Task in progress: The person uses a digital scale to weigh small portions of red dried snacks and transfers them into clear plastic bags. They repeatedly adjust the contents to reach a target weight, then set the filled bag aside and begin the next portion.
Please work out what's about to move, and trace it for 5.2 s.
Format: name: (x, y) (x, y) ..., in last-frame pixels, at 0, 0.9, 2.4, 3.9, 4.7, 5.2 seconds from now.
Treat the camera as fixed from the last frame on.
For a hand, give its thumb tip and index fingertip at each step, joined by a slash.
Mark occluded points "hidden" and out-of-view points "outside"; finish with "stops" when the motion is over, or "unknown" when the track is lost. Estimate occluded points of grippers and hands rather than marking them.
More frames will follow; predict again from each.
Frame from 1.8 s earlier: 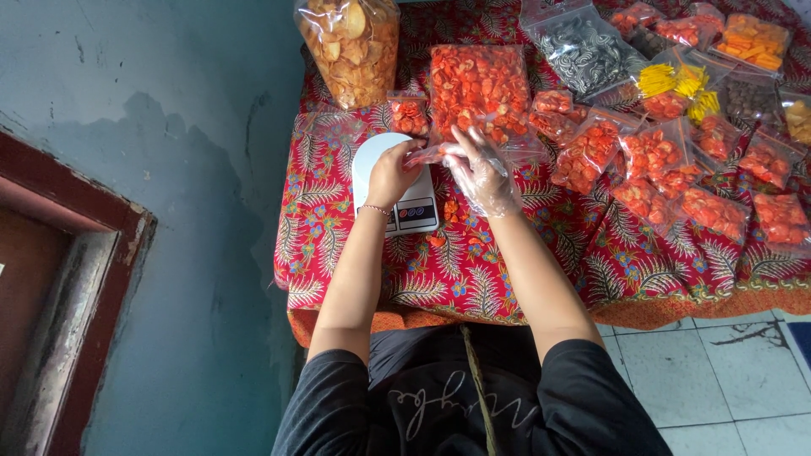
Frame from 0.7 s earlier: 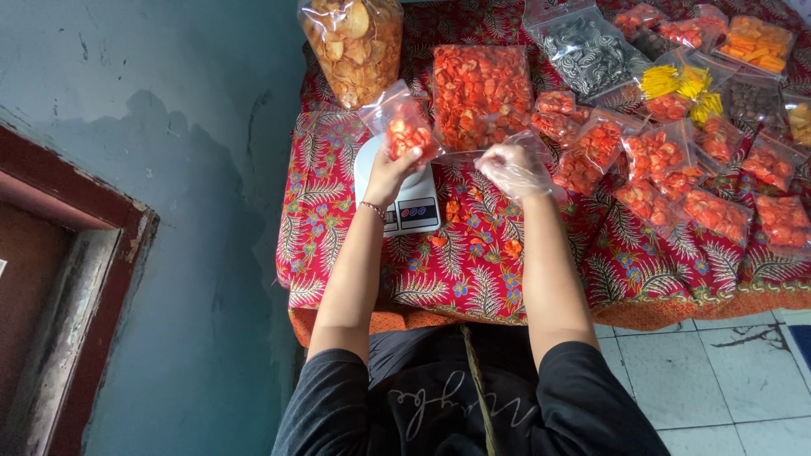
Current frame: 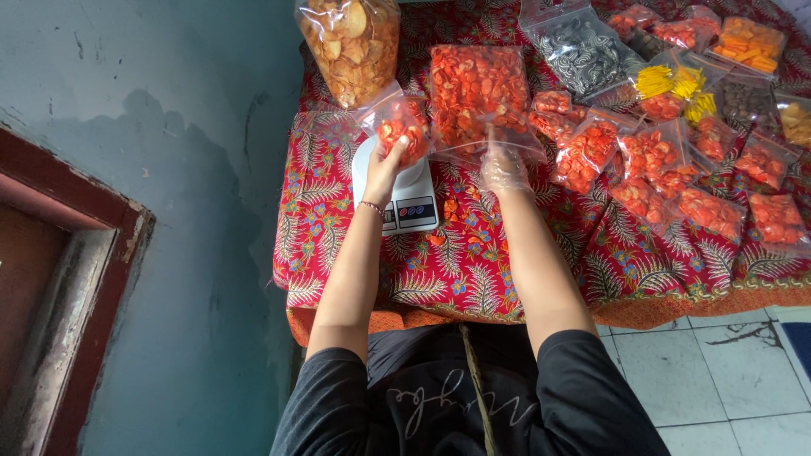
small clear zip bag of red snacks: (398, 128) (407, 134) (410, 137) (426, 155) (428, 153) (401, 130)
left hand: (406, 134)/(401, 129) (432, 149)/(420, 138) (433, 155)/(416, 144) (423, 167)/(421, 143) (425, 165)/(423, 143) (415, 145)/(410, 134)
right hand: (497, 152)/(486, 130) (477, 151)/(481, 146) (474, 160)/(481, 152) (457, 150)/(454, 146) (464, 148)/(453, 136) (472, 166)/(471, 168)

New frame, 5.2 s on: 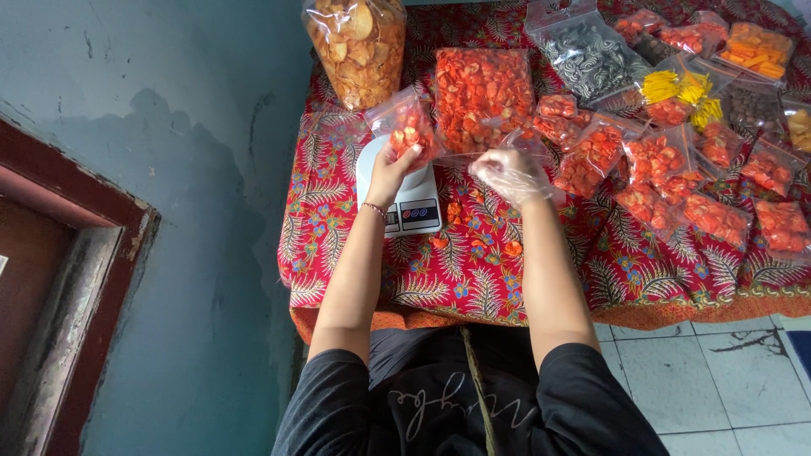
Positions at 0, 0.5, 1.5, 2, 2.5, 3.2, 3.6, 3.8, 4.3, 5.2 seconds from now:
small clear zip bag of red snacks: (407, 132) (405, 132) (408, 131) (420, 146) (429, 154) (429, 159) (430, 157) (432, 158) (438, 156) (406, 128)
left hand: (420, 146)/(415, 136) (415, 140)/(414, 136) (427, 147)/(416, 137) (431, 154)/(419, 136) (422, 161)/(424, 141) (421, 165)/(426, 145) (423, 164)/(427, 144) (425, 165)/(428, 146) (438, 166)/(432, 149) (417, 141)/(401, 122)
right hand: (477, 168)/(475, 170) (499, 169)/(491, 152) (481, 153)/(483, 150) (484, 157)/(489, 150) (466, 152)/(464, 143) (453, 157)/(452, 154) (455, 156)/(450, 153) (449, 162)/(451, 157) (461, 147)/(469, 151) (486, 169)/(488, 165)

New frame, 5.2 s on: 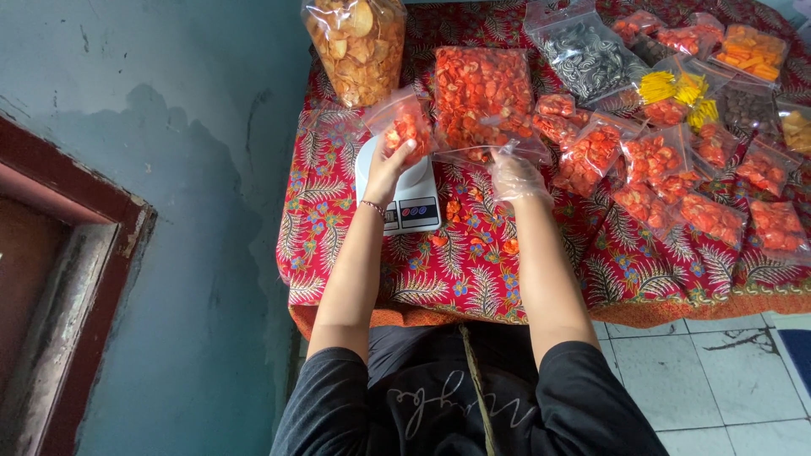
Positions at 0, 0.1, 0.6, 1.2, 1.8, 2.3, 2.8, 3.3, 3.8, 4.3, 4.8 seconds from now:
small clear zip bag of red snacks: (404, 128) (404, 130) (403, 132) (402, 135) (400, 135) (399, 134) (400, 136) (401, 136) (413, 146) (424, 153) (426, 156)
handful of red dried snacks: hidden hidden hidden hidden hidden hidden (498, 145) (491, 146) (475, 165) (465, 131) (451, 138)
left hand: (415, 141)/(400, 122) (414, 140)/(399, 122) (415, 141)/(400, 124) (413, 140)/(400, 127) (416, 142)/(401, 126) (419, 146)/(403, 131) (421, 147)/(405, 132) (422, 148)/(406, 134) (435, 161)/(416, 136) (438, 169)/(422, 138) (439, 172)/(426, 138)
right hand: (484, 170)/(485, 166) (481, 169)/(484, 162) (488, 157)/(493, 153) (475, 141)/(501, 136) (479, 153)/(482, 142) (488, 142)/(490, 141) (495, 140)/(493, 136) (499, 140)/(495, 134) (475, 157)/(472, 156) (471, 122)/(465, 115) (457, 130)/(449, 126)

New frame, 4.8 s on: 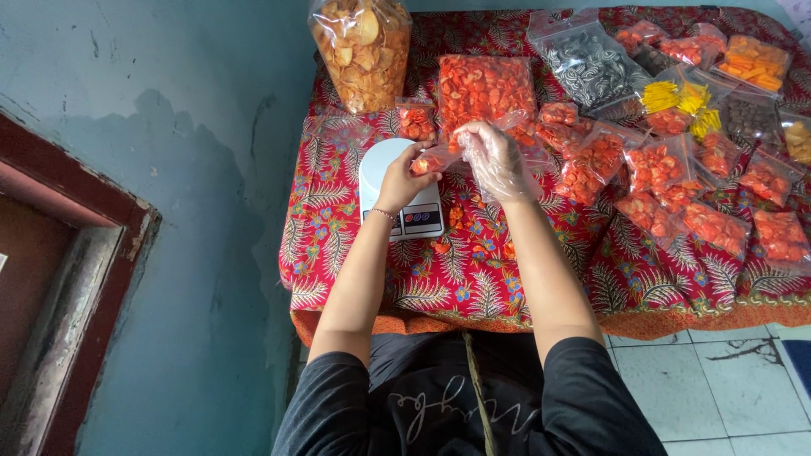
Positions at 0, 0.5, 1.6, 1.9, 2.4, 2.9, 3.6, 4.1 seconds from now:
small clear zip bag of red snacks: (431, 161) (431, 159) (430, 160) (429, 160) (419, 144) (438, 156) (450, 149) (441, 149)
left hand: (443, 176)/(431, 143) (444, 176)/(430, 143) (443, 177)/(431, 144) (444, 176)/(431, 143) (446, 166)/(432, 138) (422, 147)/(412, 142) (419, 155)/(403, 127) (433, 163)/(429, 152)
right hand: (462, 135)/(455, 131) (463, 141)/(462, 140) (450, 140)/(453, 144) (442, 144)/(445, 142) (445, 152)/(450, 131) (458, 148)/(459, 142) (472, 137)/(466, 144) (458, 142)/(455, 148)

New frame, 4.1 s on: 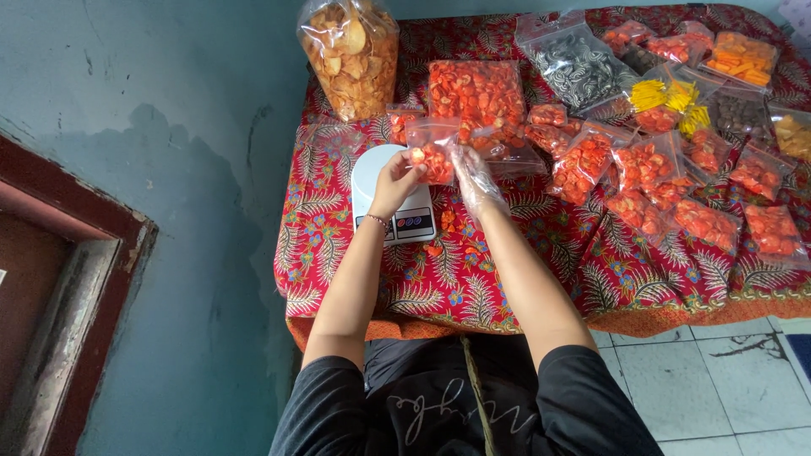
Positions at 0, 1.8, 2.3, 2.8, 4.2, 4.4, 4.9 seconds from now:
small clear zip bag of red snacks: (433, 153) (442, 140) (438, 141) (444, 140) (372, 131) (349, 133) (340, 132)
right hand: (450, 146)/(447, 151) (447, 150)/(458, 148) (447, 150)/(459, 147) (450, 151)/(459, 153) (409, 210)/(418, 154) (404, 224)/(407, 161) (401, 213)/(406, 167)

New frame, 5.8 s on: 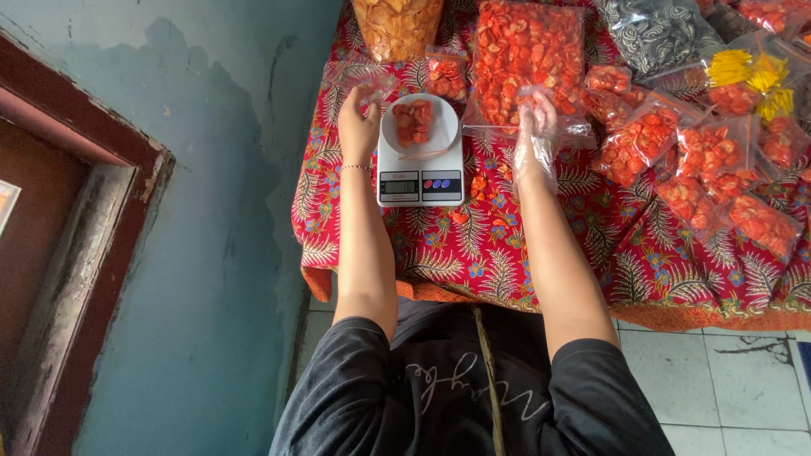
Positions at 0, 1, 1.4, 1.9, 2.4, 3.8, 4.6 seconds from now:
small clear zip bag of red snacks: (414, 125) (414, 125) (414, 125) (418, 126) (412, 121) (399, 86) (397, 74)
left hand: (377, 104)/(374, 85) (408, 109)/(398, 82) (404, 106)/(396, 83) (410, 117)/(395, 106) (405, 112)/(388, 100) (389, 97)/(392, 87) (415, 96)/(405, 79)
right hand: (522, 101)/(535, 87) (520, 108)/(532, 96) (519, 107)/(530, 96) (519, 105)/(530, 94) (520, 105)/(533, 92) (511, 113)/(520, 98) (507, 115)/(515, 101)

